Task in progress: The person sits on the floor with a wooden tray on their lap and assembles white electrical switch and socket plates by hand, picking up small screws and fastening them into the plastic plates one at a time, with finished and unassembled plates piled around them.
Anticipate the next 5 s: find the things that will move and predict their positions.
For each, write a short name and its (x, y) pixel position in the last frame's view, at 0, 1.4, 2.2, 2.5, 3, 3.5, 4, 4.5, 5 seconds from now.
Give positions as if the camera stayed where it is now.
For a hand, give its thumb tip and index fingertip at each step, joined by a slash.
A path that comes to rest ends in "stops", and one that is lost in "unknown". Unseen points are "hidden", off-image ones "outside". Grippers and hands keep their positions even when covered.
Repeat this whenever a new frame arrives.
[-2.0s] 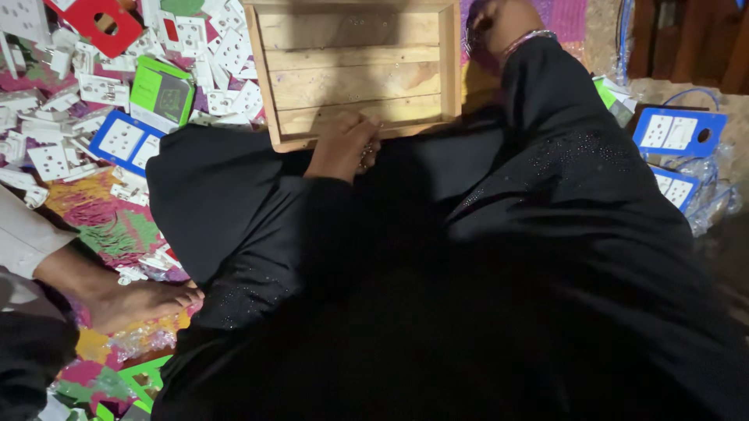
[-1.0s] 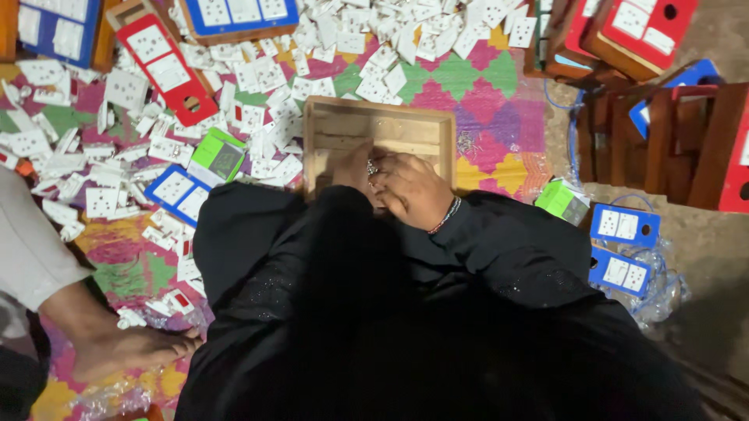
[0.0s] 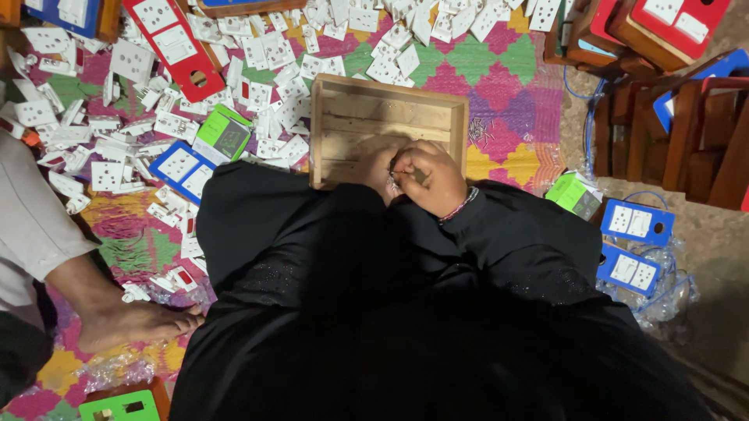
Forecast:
bunch of small metal screws: (393, 181) (381, 155) (381, 163) hidden hidden hidden hidden hidden hidden
left hand: (394, 146)/(409, 153) (383, 135)/(391, 135) (386, 138)/(397, 145) (407, 148)/(405, 152) (407, 164)/(405, 165) (402, 162)/(403, 164) (401, 155)/(404, 160) (409, 154)/(410, 155) (409, 152)/(410, 158)
right hand: (400, 176)/(399, 169) (400, 179)/(401, 174) (415, 161)/(419, 157) (414, 149)/(418, 144) (409, 165)/(414, 159) (411, 165)/(412, 160) (412, 164)/(414, 160) (415, 160)/(419, 156) (415, 158)/(418, 153)

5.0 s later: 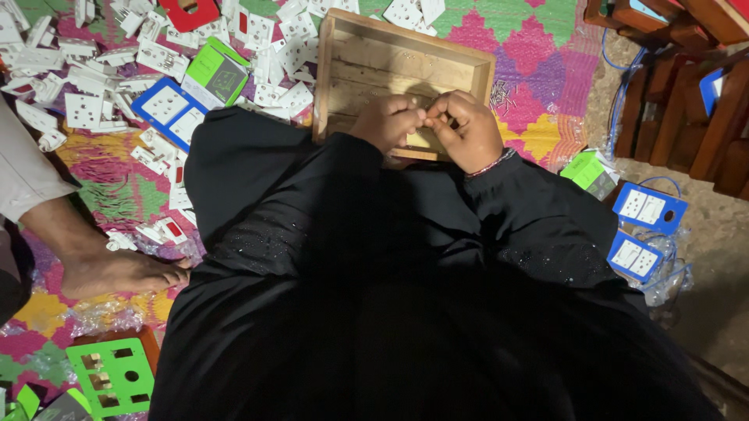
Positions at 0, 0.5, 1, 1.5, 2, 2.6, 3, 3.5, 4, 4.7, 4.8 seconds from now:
left hand: (422, 114)/(421, 121) (423, 114)/(418, 124) (421, 103)/(420, 115) (420, 103)/(422, 103) (422, 109)/(419, 119) (420, 111)/(419, 123) (415, 109)/(415, 119) (414, 112)/(406, 124) (411, 106)/(400, 123) (413, 102)/(421, 111) (416, 101)/(424, 117)
right hand: (429, 122)/(434, 117) (428, 119)/(433, 115) (436, 111)/(436, 108) (441, 115)/(442, 110) (440, 116)/(442, 111) (438, 118)/(439, 116) (432, 117)/(436, 115) (424, 125)/(427, 120) (431, 124)/(432, 122) (408, 136)/(419, 131) (404, 136)/(424, 134)

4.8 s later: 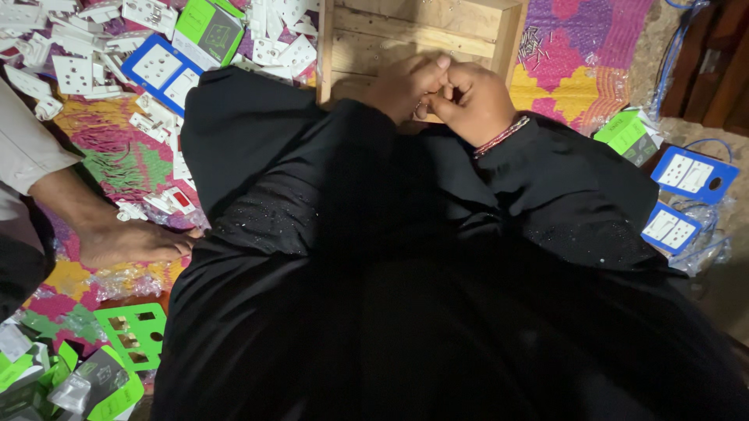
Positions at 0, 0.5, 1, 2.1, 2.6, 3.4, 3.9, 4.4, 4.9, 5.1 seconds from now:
bunch of small metal screws: (421, 105) (420, 94) hidden hidden hidden hidden hidden hidden (410, 71) (413, 78)
small metal screw: (444, 76) (443, 75) (442, 68) (440, 71) (437, 75) (435, 63) (438, 55) (440, 60) hidden hidden
left hand: (444, 57)/(452, 75) (440, 62)/(441, 82) (438, 75)/(435, 80) (435, 70)/(431, 78) (434, 63)/(434, 76) (432, 47)/(430, 70) (434, 40)/(431, 60) (435, 54)/(429, 63) (417, 27)/(426, 48) (428, 37)/(441, 52)
right hand: (428, 98)/(452, 97) (449, 69)/(449, 71) (449, 68)/(445, 62) (444, 79)/(448, 73) (447, 81)/(450, 77) (451, 70)/(450, 68) (453, 59)/(453, 57) (451, 65)/(450, 62) (471, 68)/(463, 50) (434, 69)/(427, 64)

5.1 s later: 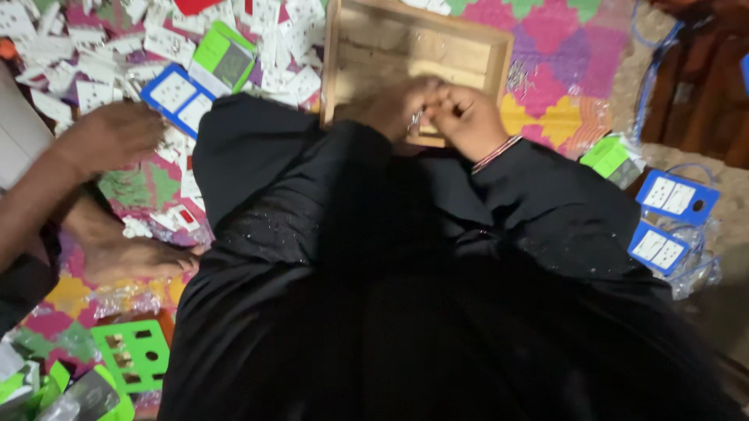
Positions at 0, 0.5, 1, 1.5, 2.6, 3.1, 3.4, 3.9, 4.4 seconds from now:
bunch of small metal screws: (415, 119) (415, 113) (414, 108) (413, 102) hidden hidden hidden hidden hidden
left hand: (430, 85)/(442, 97) (431, 82)/(432, 93) (428, 80)/(427, 90) (426, 79)/(427, 91) (428, 84)/(432, 93) (428, 94)/(428, 96) (424, 81)/(427, 94) (425, 84)/(424, 94) (423, 85)/(420, 100)
right hand: (436, 112)/(429, 108) (438, 91)/(440, 90) (438, 89)/(433, 81) (443, 91)/(439, 89) (444, 96)/(443, 94) stops

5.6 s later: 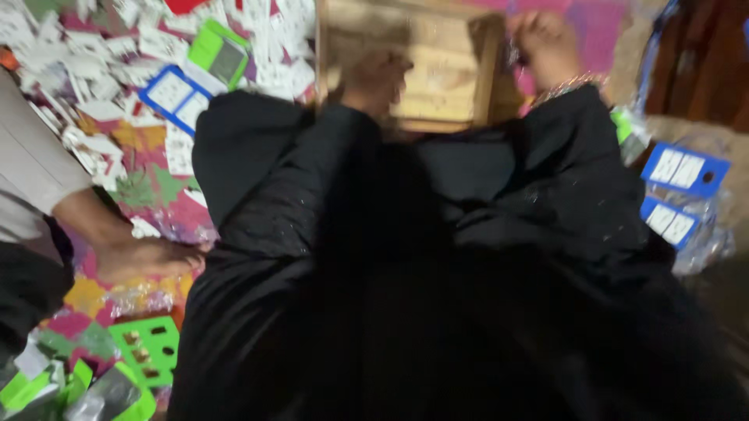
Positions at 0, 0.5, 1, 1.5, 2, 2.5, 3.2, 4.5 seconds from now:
left hand: (405, 67)/(405, 70) (408, 57)/(408, 62) (414, 66)/(412, 71) (428, 77)/(415, 83) (418, 69)/(415, 80) (417, 66)/(415, 73) (420, 62)/(418, 80) (426, 69)/(418, 78)
right hand: (516, 27)/(512, 29) (468, 79)/(469, 75) (436, 99)/(441, 90) (428, 88)/(435, 81) (427, 75)/(434, 67) (429, 76)/(432, 68) (434, 77)/(439, 70) (438, 78)/(449, 75)

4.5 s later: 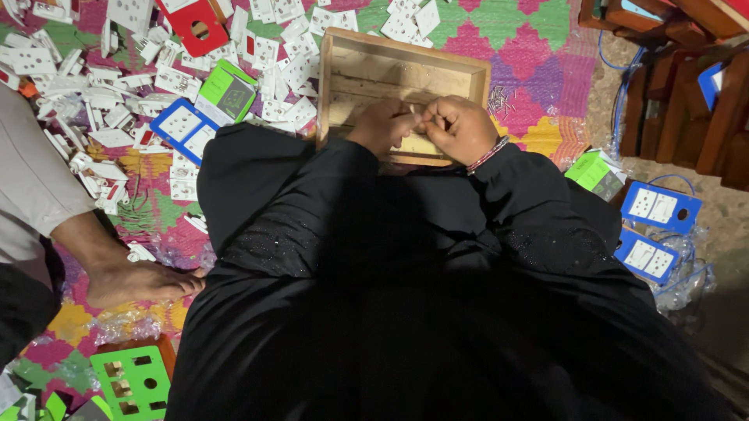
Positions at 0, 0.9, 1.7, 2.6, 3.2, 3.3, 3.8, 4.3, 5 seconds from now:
left hand: (417, 118)/(410, 125) (420, 125)/(416, 125) (421, 113)/(416, 130) (416, 112)/(415, 123) (420, 122)/(415, 124) (416, 119)/(411, 129) (413, 107)/(404, 127) (417, 104)/(429, 115) (418, 111)/(417, 118)
right hand: (428, 127)/(438, 125) (430, 127)/(435, 123) (436, 124)/(439, 122) (434, 124)/(437, 122) (431, 130)/(435, 126) (431, 130)/(434, 126) (438, 124)/(436, 121) (423, 127)/(428, 129) (426, 111)/(427, 112)

